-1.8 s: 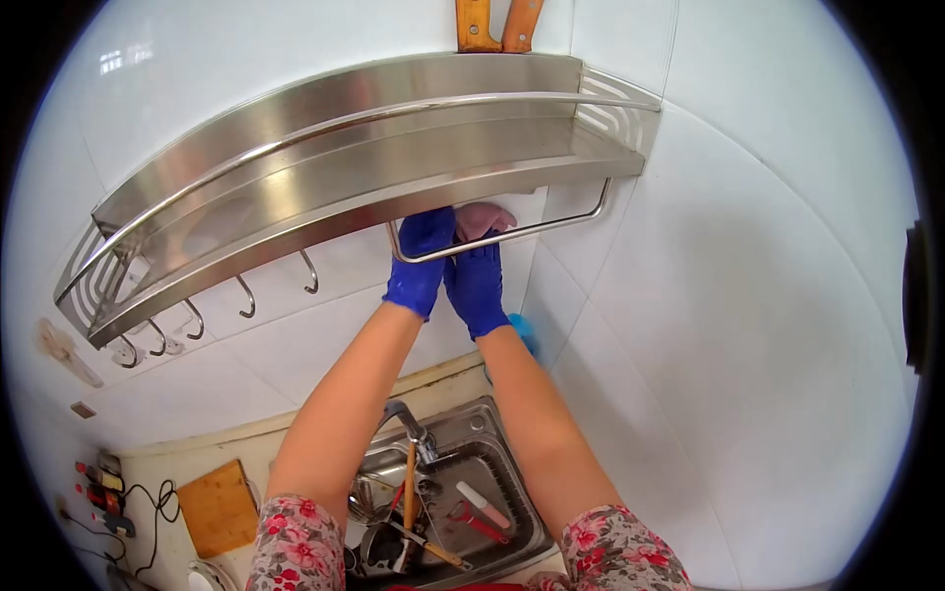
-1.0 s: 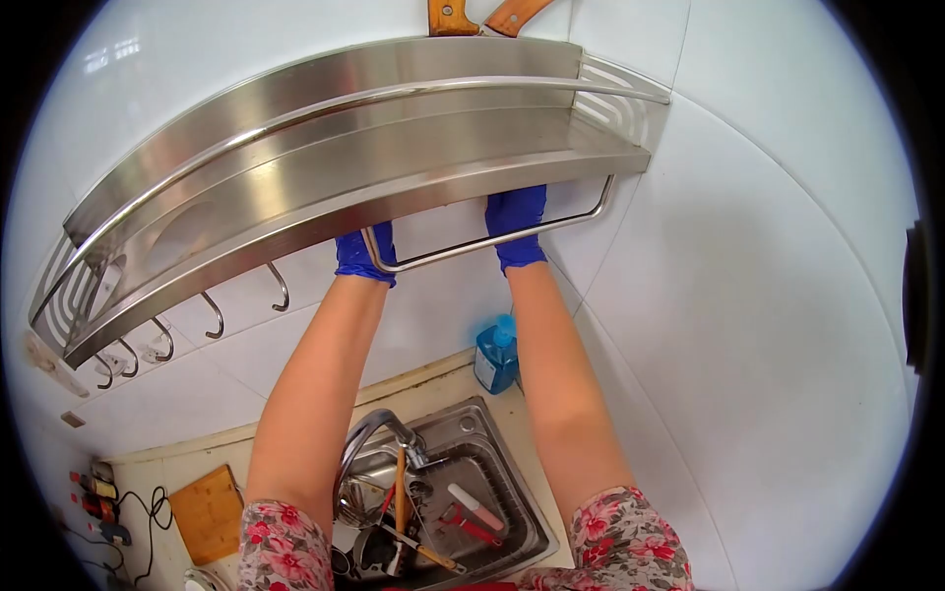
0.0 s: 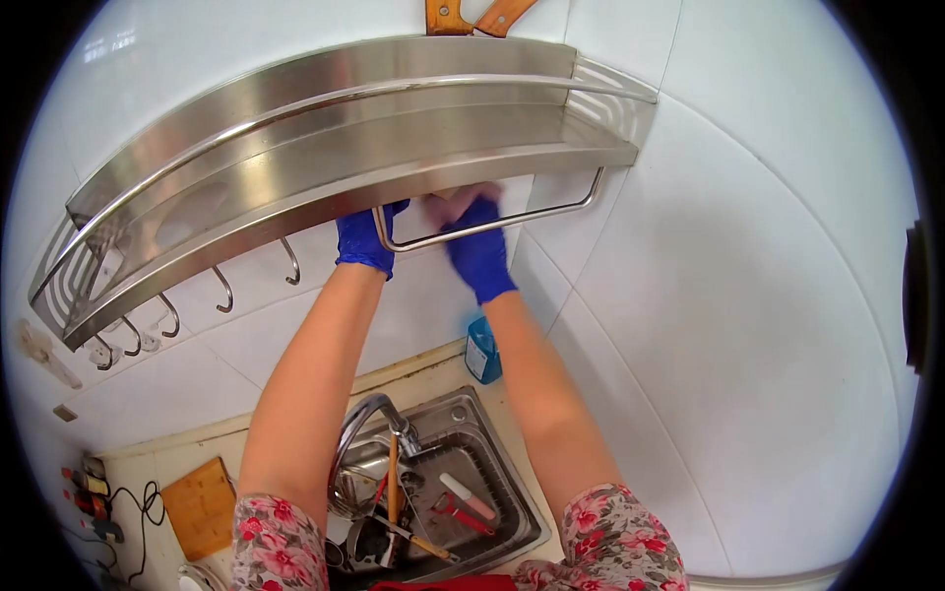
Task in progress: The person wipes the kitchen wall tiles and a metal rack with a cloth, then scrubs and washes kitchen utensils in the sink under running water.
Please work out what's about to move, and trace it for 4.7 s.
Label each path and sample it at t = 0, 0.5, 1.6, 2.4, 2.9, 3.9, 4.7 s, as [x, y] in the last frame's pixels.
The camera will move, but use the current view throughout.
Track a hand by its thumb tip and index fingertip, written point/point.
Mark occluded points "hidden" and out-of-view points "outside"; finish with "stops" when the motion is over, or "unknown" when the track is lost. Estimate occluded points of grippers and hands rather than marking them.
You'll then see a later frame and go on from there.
pink cleaning cloth: [461, 204] [523, 228] [660, 194] [483, 202] [360, 239] [203, 307] [415, 222]
cleaver with yellow-brown riveted wooden handle: [444, 16] [447, 14] outside stops
knife with reddish-brown wooden handle: [502, 16] [496, 11] outside stops
left hand: [370, 166]/[378, 164] [378, 175]/[381, 168] [307, 478]/[306, 466] [203, 406]/[184, 382] [191, 363]/[156, 323] [201, 363]/[164, 320] [212, 356]/[169, 315]
right hand: [443, 222]/[451, 192] [528, 247]/[529, 222] [657, 234]/[664, 188] [472, 229]/[476, 198] [291, 179]/[303, 185] [222, 326]/[198, 312] [385, 258]/[403, 219]

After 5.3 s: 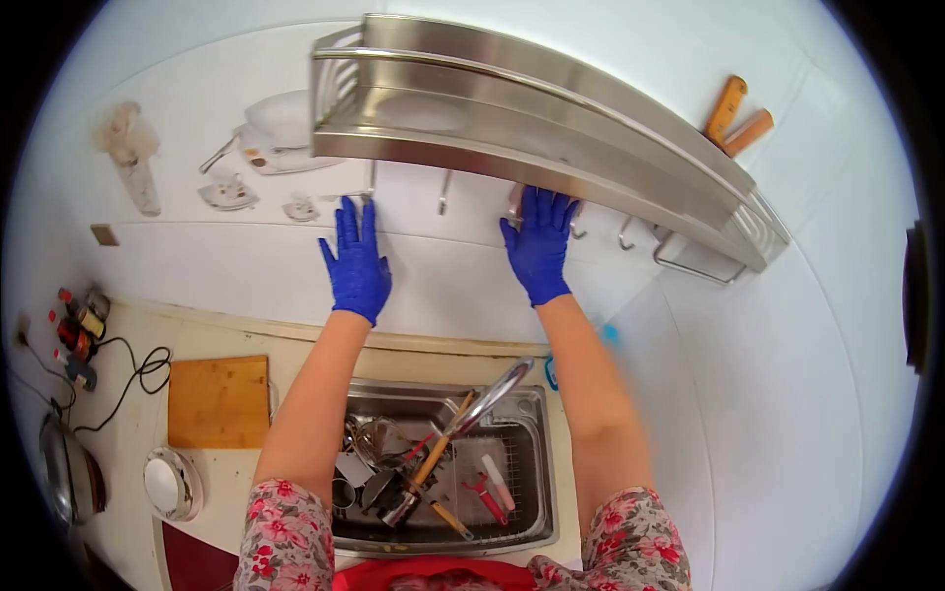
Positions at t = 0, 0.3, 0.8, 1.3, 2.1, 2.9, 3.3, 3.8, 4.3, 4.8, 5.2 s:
pink cleaning cloth: [529, 202] [366, 193] [316, 138] [333, 150] [323, 76] [284, 62] [279, 100] [308, 94] [311, 105] [310, 100] [306, 112]
left hand: [379, 260]/[365, 201] [365, 272]/[345, 221] [344, 261]/[321, 211] [372, 184]/[334, 144] [327, 112]/[339, 64] [300, 85]/[293, 39] [289, 126]/[285, 79] [312, 128]/[314, 80] [313, 142]/[326, 93] [318, 130]/[325, 85] [312, 143]/[320, 97]
right hand: [504, 222]/[520, 184] [382, 235]/[358, 203] [335, 180]/[311, 148] [399, 219]/[359, 195] [434, 305]/[410, 266] [432, 276]/[417, 233] [448, 238]/[454, 180] [432, 249]/[446, 188] stops

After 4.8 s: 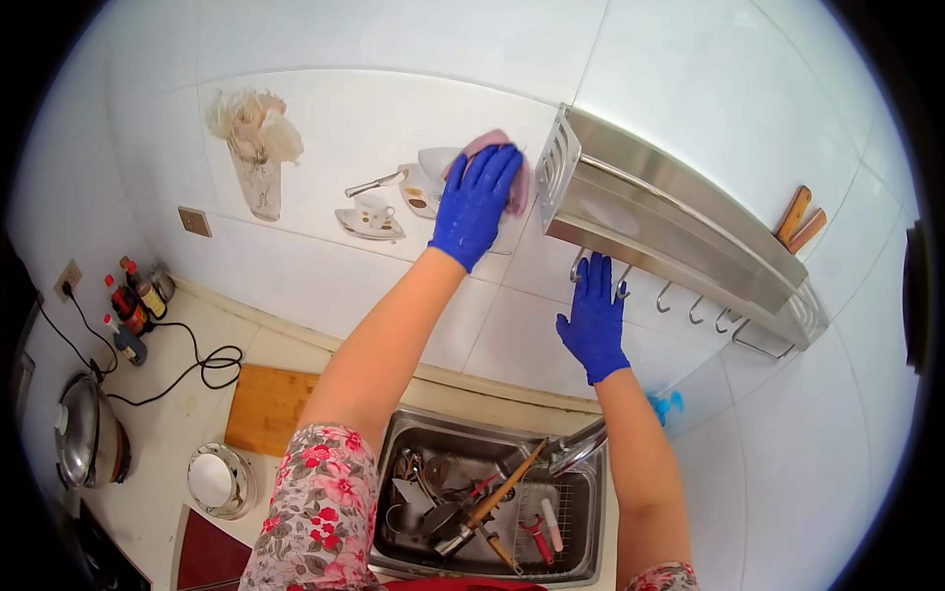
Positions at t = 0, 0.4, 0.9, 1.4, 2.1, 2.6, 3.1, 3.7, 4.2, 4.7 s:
pink cleaning cloth: [498, 165] [491, 175] [506, 152] [463, 194] [504, 164] [491, 177] [457, 177] [394, 173] [388, 145] [368, 106]
left hand: [499, 194]/[516, 157] [490, 204]/[508, 166] [496, 190]/[527, 145] [465, 230]/[477, 181] [509, 188]/[522, 165] [483, 213]/[505, 181] [450, 207]/[467, 172] [392, 202]/[401, 164] [398, 159]/[383, 132] [364, 130]/[368, 88]
right hand: [564, 316]/[587, 264] [563, 317]/[588, 262] [564, 315]/[586, 263] [567, 314]/[589, 262] [548, 329]/[565, 286] [534, 277]/[546, 224] [528, 276]/[544, 221] [529, 279]/[545, 222] [526, 279]/[544, 223] [507, 273]/[536, 221]

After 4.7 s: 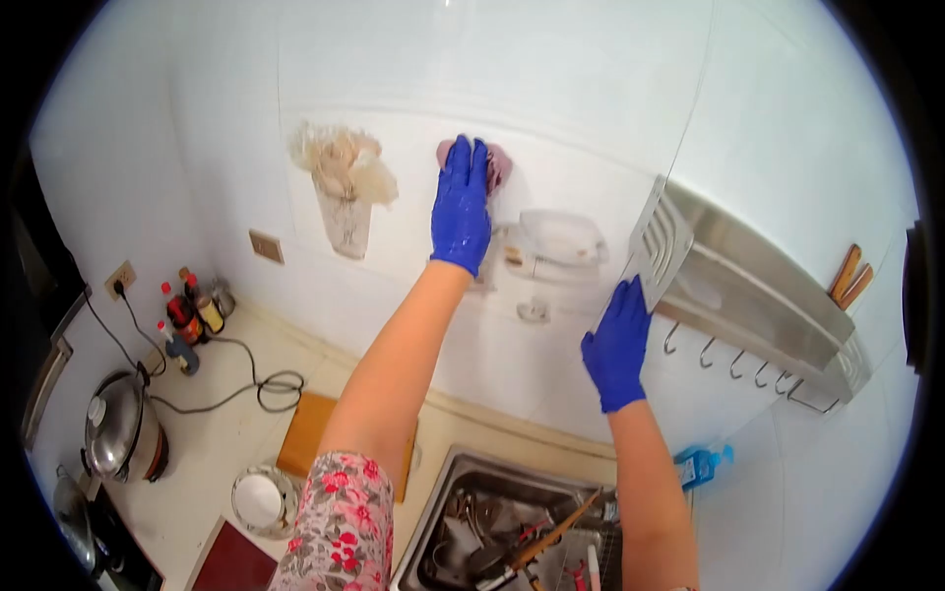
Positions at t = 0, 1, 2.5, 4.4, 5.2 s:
pink cleaning cloth: [475, 163] [539, 346] [554, 224] [551, 37] [609, 174]
left hand: [470, 187]/[477, 144] [530, 335]/[541, 324] [498, 288]/[524, 239] [504, 305]/[519, 246] [497, 307]/[519, 248]
right hand: [594, 334]/[625, 286] [538, 344]/[548, 312] [561, 222]/[568, 202] [530, 49]/[526, 39] [580, 172]/[624, 155]

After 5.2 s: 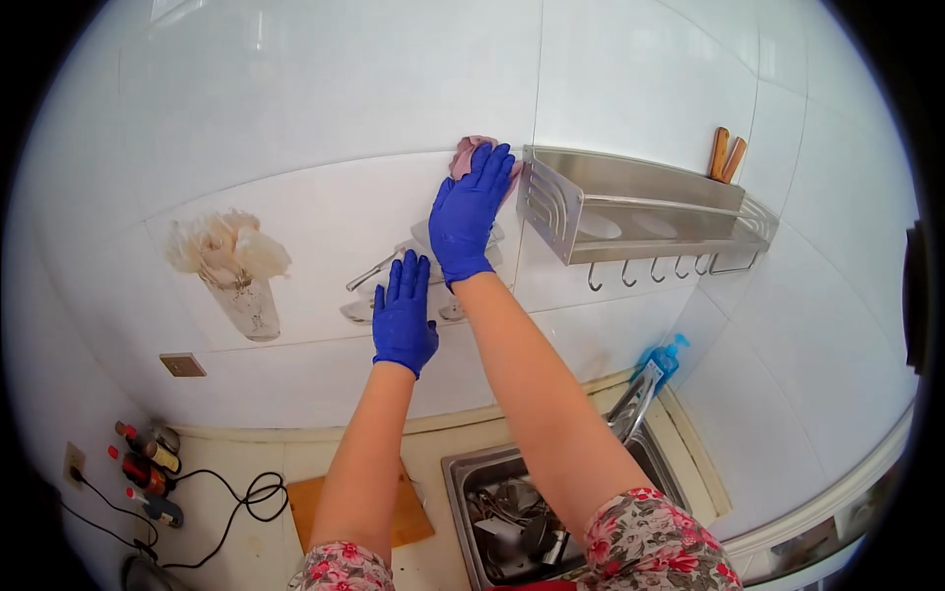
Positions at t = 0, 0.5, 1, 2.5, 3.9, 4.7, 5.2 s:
pink cleaning cloth: [481, 163] [520, 256] [529, 236] [499, 221] [554, 272] [622, 287] [662, 300]
right hand: [454, 171]/[490, 140] [502, 257]/[508, 235] [524, 241]/[523, 224] [492, 238]/[508, 206] [559, 274]/[553, 267] [625, 292]/[618, 283] [663, 302]/[660, 299]

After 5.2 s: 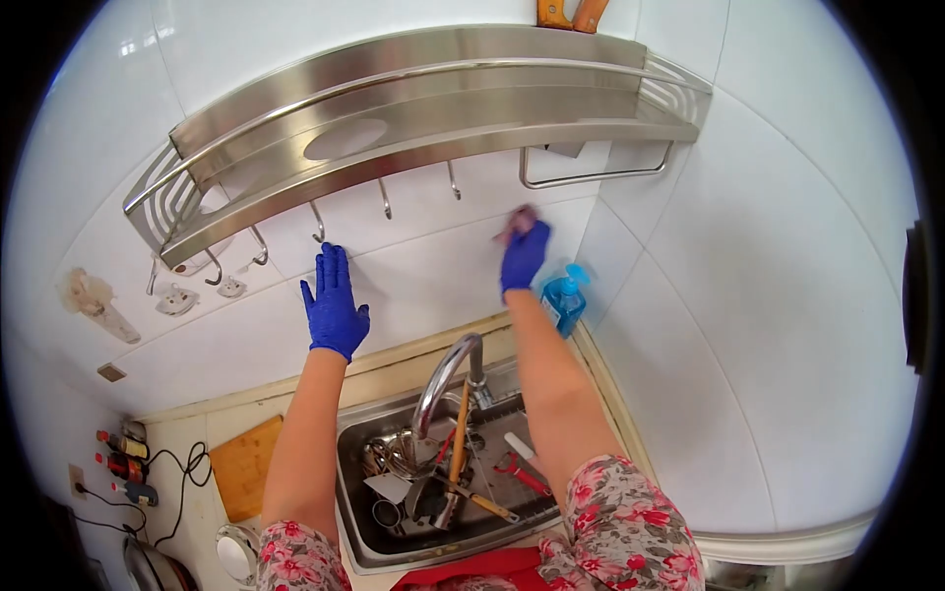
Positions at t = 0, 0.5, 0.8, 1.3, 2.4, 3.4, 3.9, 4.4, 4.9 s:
pink cleaning cloth: [518, 225] [572, 211] [465, 250] [466, 297] [366, 250] [354, 278] [470, 319] [505, 414] [485, 427]
left hand: [360, 306]/[338, 247] [369, 304]/[340, 246] [382, 314]/[356, 260] [375, 356]/[348, 311] [326, 381]/[299, 347] [293, 387]/[265, 359] [345, 403]/[325, 373] [411, 434]/[423, 427] [425, 423]/[438, 418]
right hand: [521, 227]/[516, 223] [567, 206]/[564, 208] [470, 250]/[467, 245] [483, 287]/[471, 272] [364, 276]/[351, 275] [359, 305]/[357, 303] [511, 316]/[497, 304] [503, 405]/[495, 418] [490, 415]/[487, 419]

